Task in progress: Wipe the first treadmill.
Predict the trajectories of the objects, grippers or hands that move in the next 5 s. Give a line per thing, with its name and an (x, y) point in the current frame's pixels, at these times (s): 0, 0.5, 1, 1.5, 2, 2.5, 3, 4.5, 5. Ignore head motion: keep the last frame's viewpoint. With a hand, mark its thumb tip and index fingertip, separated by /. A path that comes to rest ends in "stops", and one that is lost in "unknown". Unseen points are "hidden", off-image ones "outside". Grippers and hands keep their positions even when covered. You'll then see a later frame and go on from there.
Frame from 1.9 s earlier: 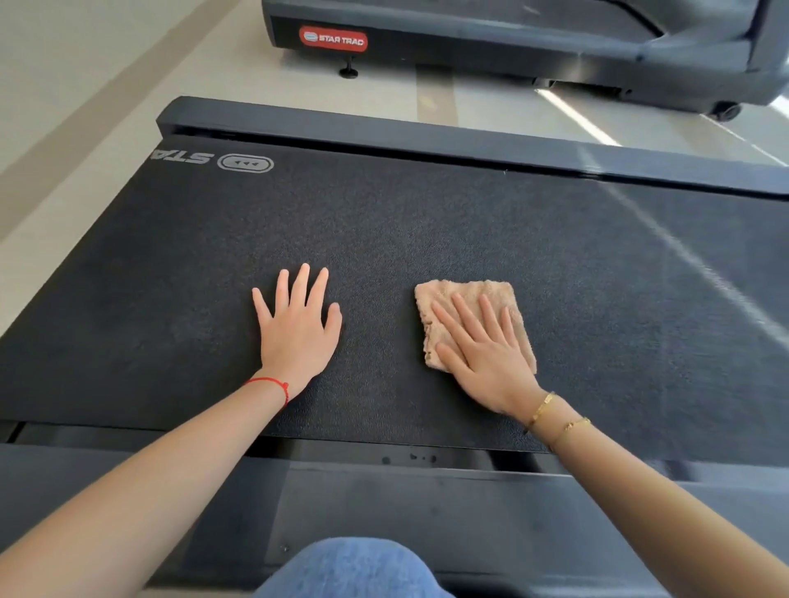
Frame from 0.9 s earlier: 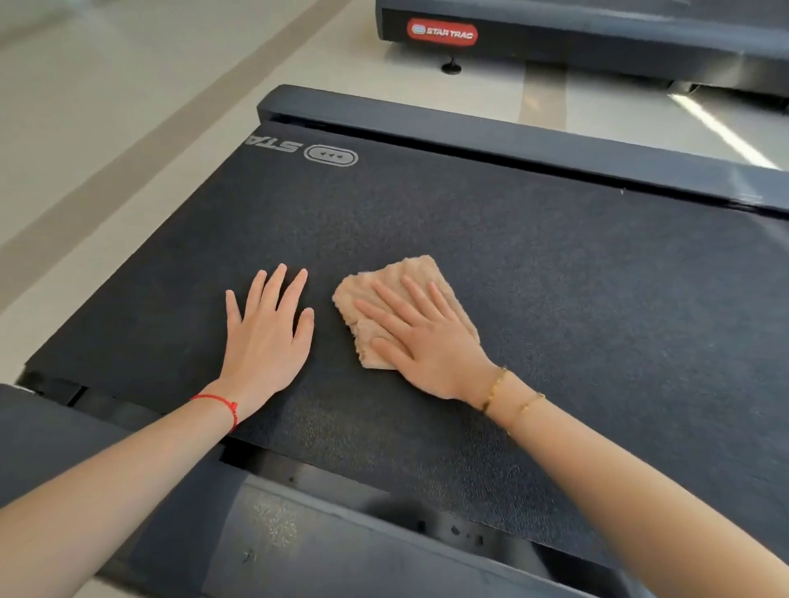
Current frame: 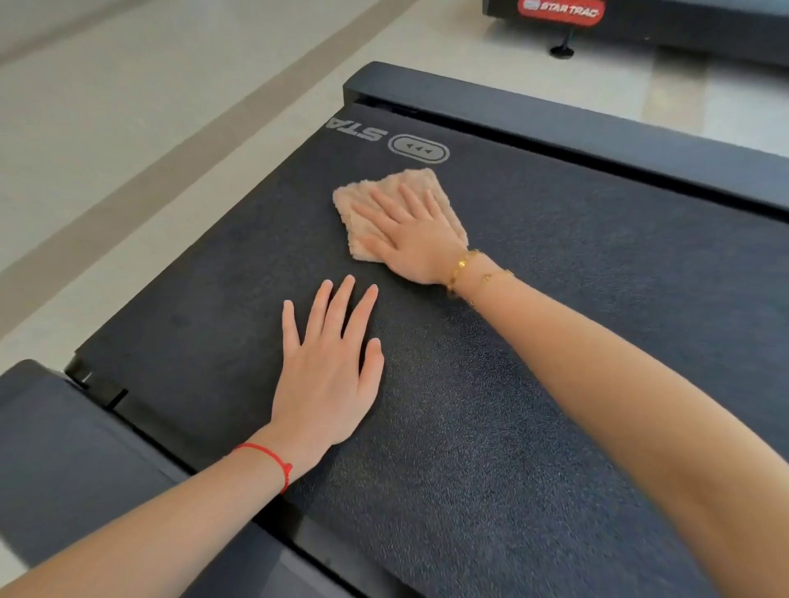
beige cleaning cloth: (398, 217) (488, 283) (536, 417) (410, 404) (427, 356) (530, 450) (544, 559) (653, 332) (543, 249)
left hand: (373, 338)/(368, 286) (371, 339)/(367, 288) (359, 371)/(355, 314) (310, 350)/(324, 300) (311, 345)/(329, 296) (316, 349)/(329, 298) (323, 350)/(331, 299) (422, 339)/(425, 287) (422, 340)/(425, 288)
right hand: (368, 234)/(359, 200) (451, 303)/(442, 256) (502, 452)/(482, 388) (365, 444)/(350, 377) (380, 380)/(384, 320) (474, 449)/(492, 385) (484, 561)/(503, 480) (606, 325)/(616, 283) (508, 255)/(509, 219)

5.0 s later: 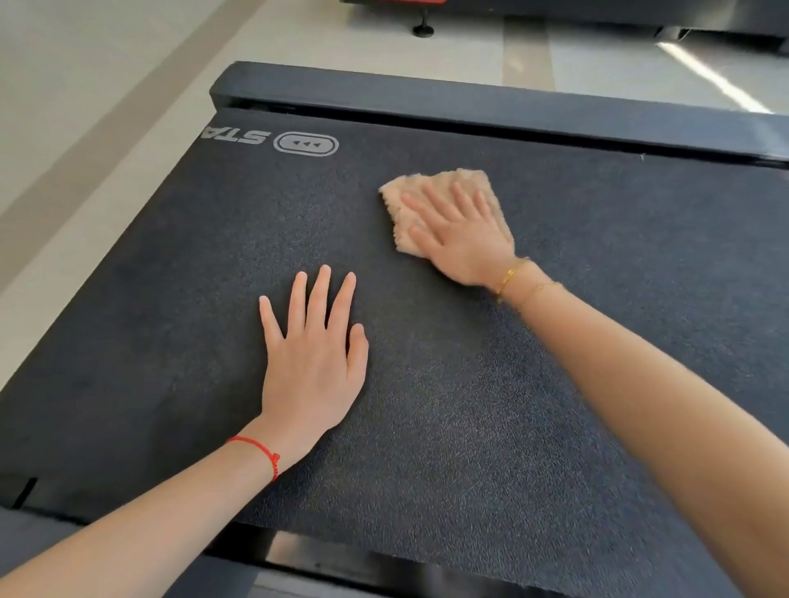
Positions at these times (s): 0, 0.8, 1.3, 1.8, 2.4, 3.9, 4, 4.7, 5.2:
beige cleaning cloth: (445, 213) (529, 190) (491, 292) (467, 400) (428, 458) (170, 219) (188, 219) (291, 258) (279, 393)
left hand: (355, 326)/(346, 276) (355, 322)/(346, 272) (352, 326)/(344, 274) (351, 324)/(344, 274) (288, 357)/(286, 304) (160, 362)/(155, 310) stops
right hand: (416, 226)/(409, 193) (487, 195)/(497, 168) (454, 309)/(450, 261) (426, 435)/(415, 369) (379, 497)/(360, 427) (133, 245)/(116, 211) (160, 245)/(143, 211) (266, 284)/(249, 241) (250, 444)/(219, 386)

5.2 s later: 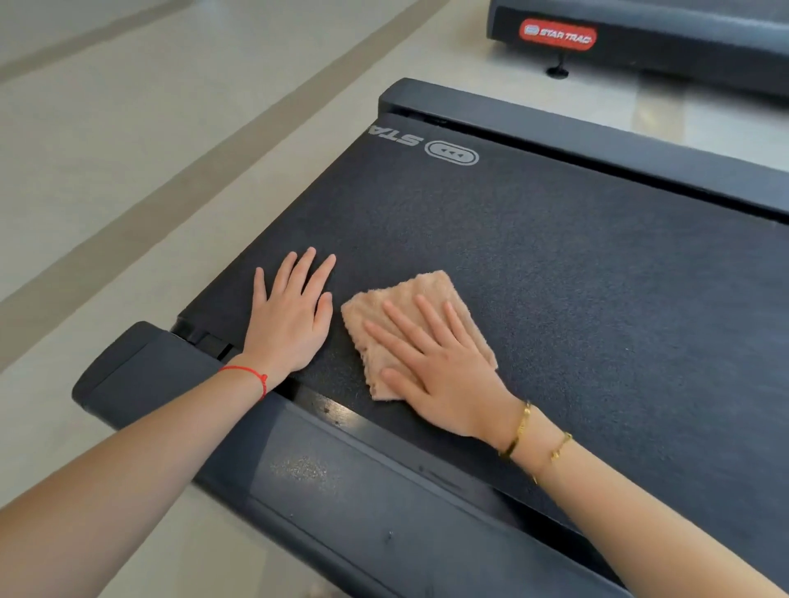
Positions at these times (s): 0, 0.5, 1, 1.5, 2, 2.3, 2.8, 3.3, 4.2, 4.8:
beige cleaning cloth: (414, 335) (482, 375) (649, 363) (716, 446) (673, 495) (730, 409) (680, 392) (576, 303) (510, 227) (614, 274)
left hand: (323, 293)/(326, 255) (374, 301)/(369, 261) (475, 330)/(474, 286) (474, 331)/(473, 286) (472, 335)/(473, 290) (474, 336)/(474, 292) (474, 336)/(475, 291) (476, 337)/(474, 292) (479, 335)/(469, 291) (440, 335)/(434, 285)
right hand: (387, 366)/(371, 318) (444, 402)/(436, 347) (601, 357)/(612, 316) (660, 442)/(670, 391) (624, 512)/(625, 441) (673, 394)/(692, 353) (640, 396)/(643, 349) (536, 310)/(539, 272) (479, 235)/(479, 206) (573, 271)/(580, 241)

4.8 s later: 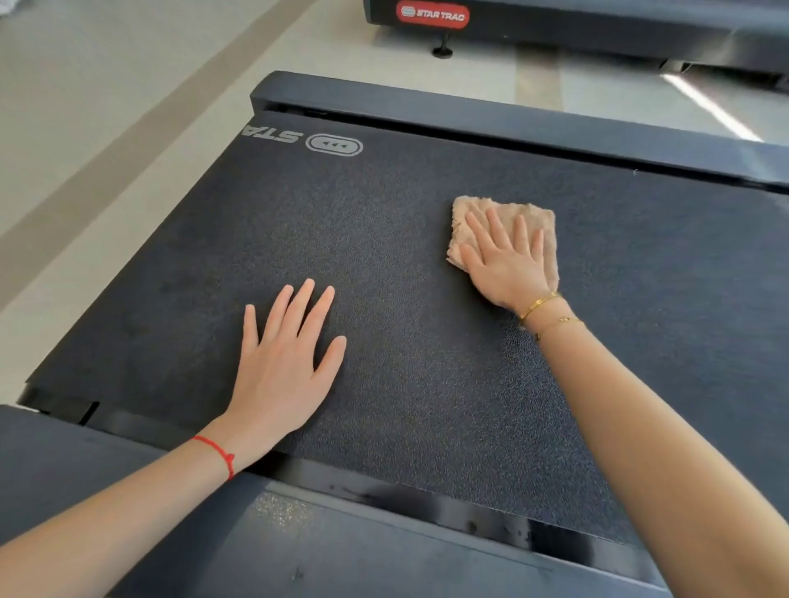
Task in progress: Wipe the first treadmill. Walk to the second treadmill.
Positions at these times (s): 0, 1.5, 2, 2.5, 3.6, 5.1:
beige cleaning cloth: (503, 242) (473, 271) (424, 343) (420, 343) (290, 191) hidden
left hand: (337, 337)/(325, 285) (298, 336)/(291, 288) (310, 339)/(301, 292) (329, 344)/(317, 294) outside/(39, 188) unknown
right hand: (465, 245)/(469, 214) (437, 279)/(440, 240) (417, 345)/(426, 287) (420, 353)/(453, 294) (302, 163)/(320, 133) unknown

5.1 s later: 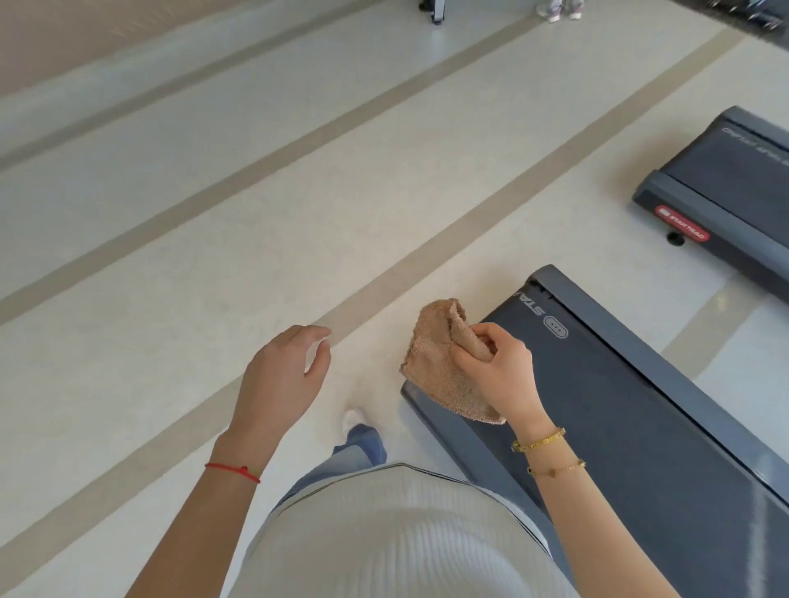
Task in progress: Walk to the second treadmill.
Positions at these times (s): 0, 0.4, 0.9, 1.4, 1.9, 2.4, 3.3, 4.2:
beige cleaning cloth: (450, 361) (382, 289) (438, 209) (563, 138) (679, 105) outside outside outside
left hand: (320, 345)/(327, 335) (270, 256)/(281, 253) (355, 161)/(363, 164) (505, 69)/(509, 75) (643, 30)/(645, 39) (765, 4)/(765, 14) outside outside
right hand: (455, 348)/(460, 335) (388, 280)/(396, 268) (446, 200)/(453, 194) (573, 131)/(581, 129) (691, 101)/(700, 100) outside outside outside

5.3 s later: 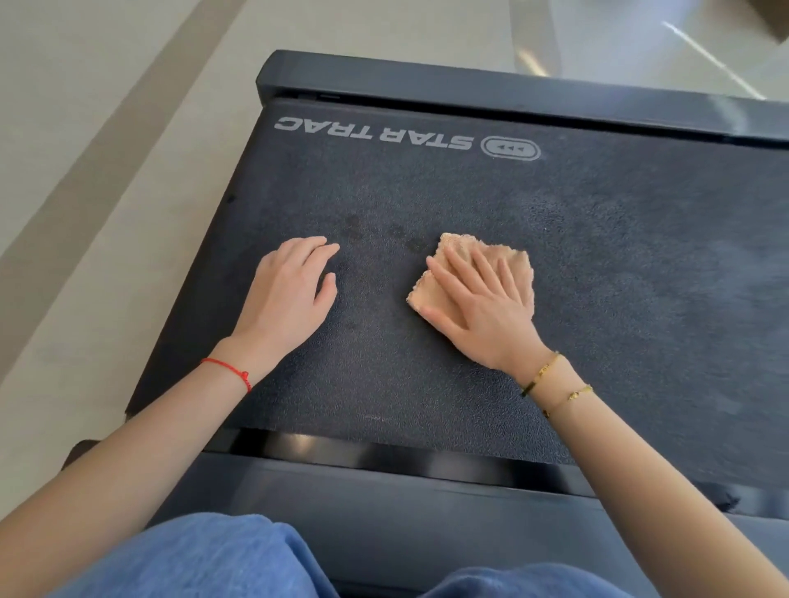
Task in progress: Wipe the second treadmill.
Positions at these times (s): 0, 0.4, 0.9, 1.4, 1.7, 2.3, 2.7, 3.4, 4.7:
beige cleaning cloth: (473, 280) (428, 257) (378, 231) (341, 159) (316, 141) (395, 126) (339, 201) (321, 312) (265, 202)
left hand: (326, 275)/(329, 248) (308, 276)/(299, 241) (278, 264)/(272, 228) (277, 259)/(267, 224) (279, 258)/(268, 223) (279, 260)/(269, 225) (277, 260)/(267, 225) (222, 337)/(204, 293) (223, 336)/(191, 296)
right hand: (428, 305)/(432, 257) (390, 269)/(398, 227) (346, 243)/(347, 205) (309, 163)/(315, 135) (291, 150)/(292, 119) (367, 125)/(376, 101) (315, 218)/(302, 180) (295, 339)/(274, 292) (230, 216)/(224, 184)

